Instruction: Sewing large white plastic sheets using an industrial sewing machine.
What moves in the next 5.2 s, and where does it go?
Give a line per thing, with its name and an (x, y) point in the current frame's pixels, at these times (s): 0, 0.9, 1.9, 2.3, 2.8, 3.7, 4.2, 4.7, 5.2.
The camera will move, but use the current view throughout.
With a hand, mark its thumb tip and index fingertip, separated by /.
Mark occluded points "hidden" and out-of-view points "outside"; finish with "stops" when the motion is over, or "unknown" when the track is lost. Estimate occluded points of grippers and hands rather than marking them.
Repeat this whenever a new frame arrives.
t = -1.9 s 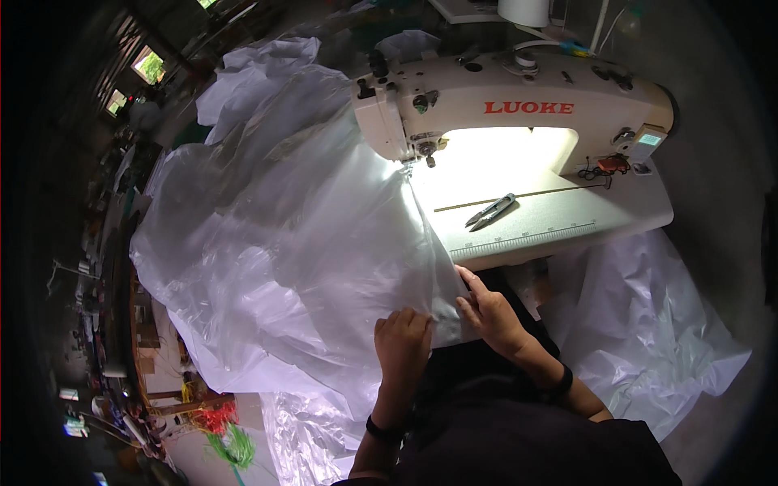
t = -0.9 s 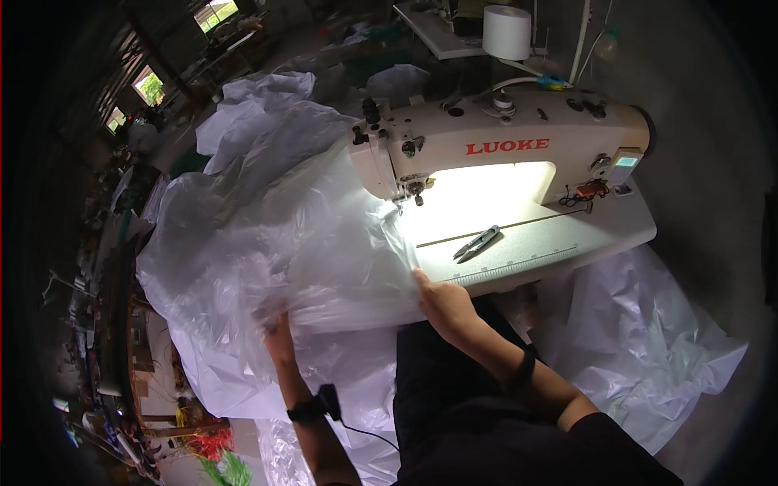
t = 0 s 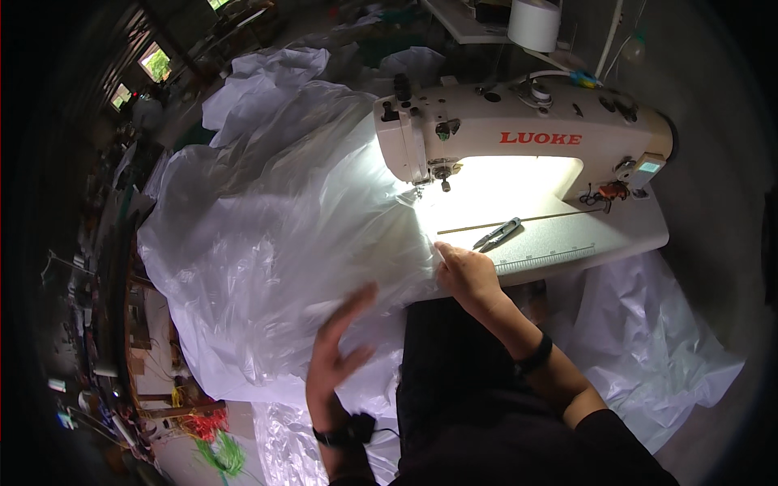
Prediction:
left hand: (346, 337)/(347, 307) (423, 235)/(412, 236) (422, 220)/(417, 210) (419, 221)/(416, 216) (420, 253)/(421, 233) (423, 244)/(425, 225) (417, 259)/(425, 243) (415, 256)/(422, 232) (420, 271)/(429, 255)

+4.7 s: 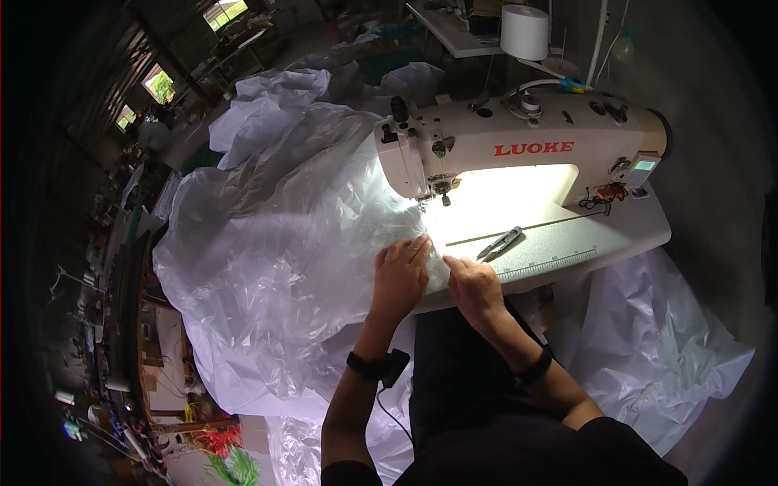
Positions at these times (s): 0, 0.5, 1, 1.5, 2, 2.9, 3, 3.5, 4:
large translucent white plastic sheet: (289, 258) (290, 255) (284, 246) stops
left hand: (421, 269)/(427, 246) (427, 284)/(435, 268) (408, 248)/(422, 240) (412, 248)/(425, 238) (433, 250)/(427, 239) (427, 233)/(425, 233) (424, 230)/(420, 233) stops
right hand: (453, 273)/(448, 260) (452, 277)/(447, 265) (446, 247)/(434, 234) (446, 238)/(444, 236) (445, 239)/(448, 238) (441, 231)/(444, 231) (439, 227)/(445, 227) (455, 240)/(447, 229) (450, 239)/(446, 236)

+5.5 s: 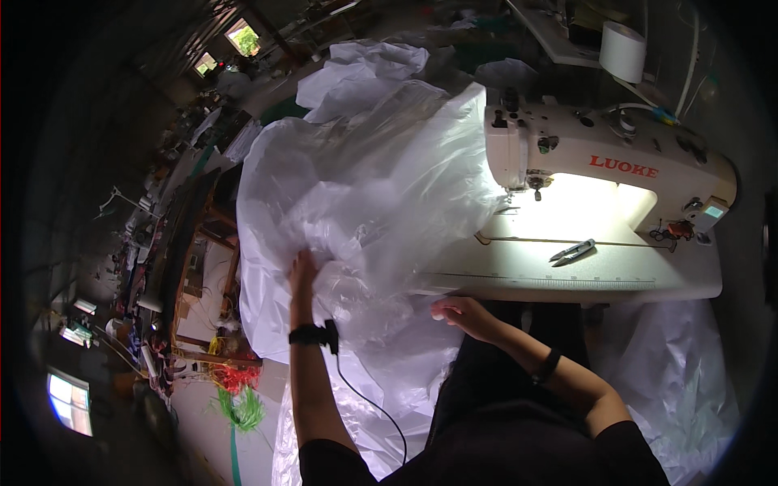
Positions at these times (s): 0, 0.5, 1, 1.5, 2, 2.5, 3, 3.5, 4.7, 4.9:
large translucent white plastic sheet: (359, 225) (355, 253) (357, 236) (380, 288) (408, 311) (404, 299) (411, 317) (422, 329) (425, 323) (426, 320)
left hand: (321, 256)/(306, 245) (280, 305)/(261, 286) (253, 300)/(242, 294) (328, 302)/(306, 269) (364, 249)/(358, 228) (368, 337)/(359, 337) (309, 331)/(305, 336) (303, 339)/(302, 342) (312, 301)/(305, 291) (423, 335)/(411, 309)
right hand: (438, 314)/(433, 314) (435, 323)/(430, 319) (438, 338)/(438, 334) (471, 378)/(466, 364) (504, 400)/(496, 402) (485, 410)/(477, 398) (478, 434)/(465, 408) (504, 448)/(490, 448) (540, 423)/(533, 420) (551, 371)/(564, 344)

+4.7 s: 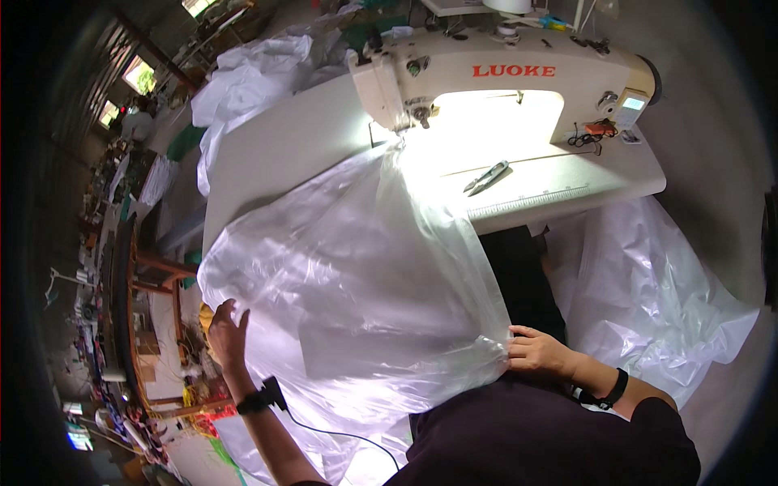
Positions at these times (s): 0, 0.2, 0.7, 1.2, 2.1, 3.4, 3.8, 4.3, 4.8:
large translucent white plastic sheet: (355, 298) (351, 292) (350, 289) (345, 281) (340, 283) (341, 279) (342, 277) stops
left hand: (243, 312)/(232, 304) (353, 309)/(332, 285) (482, 362)/(488, 355) (409, 200)/(404, 172) (428, 207)/(423, 187) (424, 178)/(423, 173) (415, 181)/(419, 162) (415, 176)/(409, 167) (418, 194)/(417, 172)
right hand: (517, 364)/(507, 364) (506, 307)/(511, 276) (471, 311)/(479, 276) (472, 281)/(472, 244) (471, 247)/(470, 220) (467, 241)/(460, 215) (462, 230)/(455, 208) stops

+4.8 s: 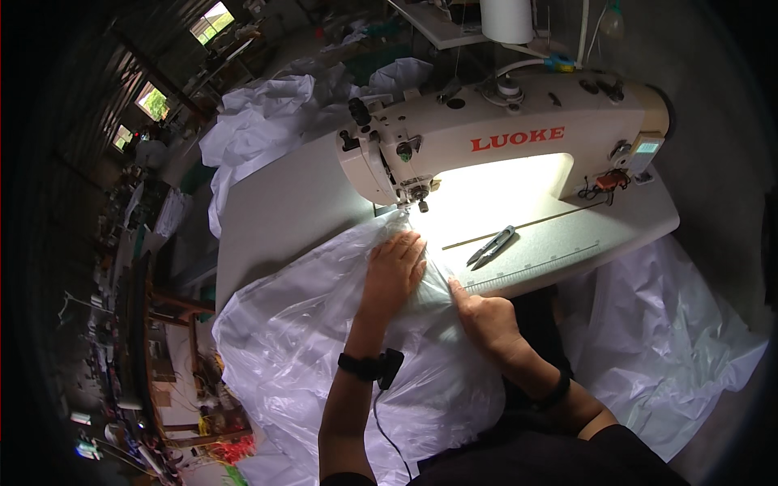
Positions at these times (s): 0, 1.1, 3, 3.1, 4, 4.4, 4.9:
large translucent white plastic sheet: (346, 343) (337, 321) (350, 330) (349, 330) (340, 335) (340, 333) (331, 322)
left hand: (423, 263)/(421, 240) (336, 239)/(330, 218) (274, 392)/(268, 389) (275, 392)/(269, 389) (367, 350)/(375, 321) (433, 319)/(437, 299) (370, 287)/(359, 258)
right hand: (469, 303)/(456, 279) (420, 266)/(419, 244) (475, 364)/(470, 354) (473, 356)/(465, 350) (478, 368)/(470, 337) (482, 365)/(467, 337) (456, 354)/(444, 325)

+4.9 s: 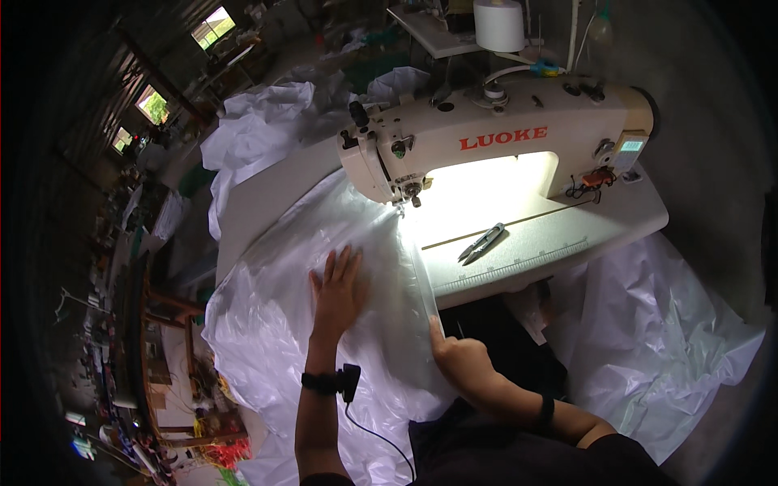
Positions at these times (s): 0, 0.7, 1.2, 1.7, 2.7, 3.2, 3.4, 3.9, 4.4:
large translucent white plastic sheet: (328, 316) (324, 301) (324, 313) (332, 322) (316, 343) (335, 333) (342, 318) (331, 328) (330, 332)
left hand: (366, 284)/(356, 256) (308, 317)/(264, 294) (329, 406)/(315, 409) (201, 424)/(191, 417) (185, 442)/(174, 435) (208, 411)/(193, 405) (233, 394)/(221, 389) (224, 388)/(211, 383) (395, 420)/(375, 387)
right hand: (449, 348)/(437, 320) (428, 325)/(429, 293) (412, 383)/(401, 367) (470, 382)/(468, 378) (441, 453)/(424, 453) (491, 398)/(498, 393) (494, 370)/(508, 344) (487, 429)/(490, 428) (458, 389)/(450, 384)

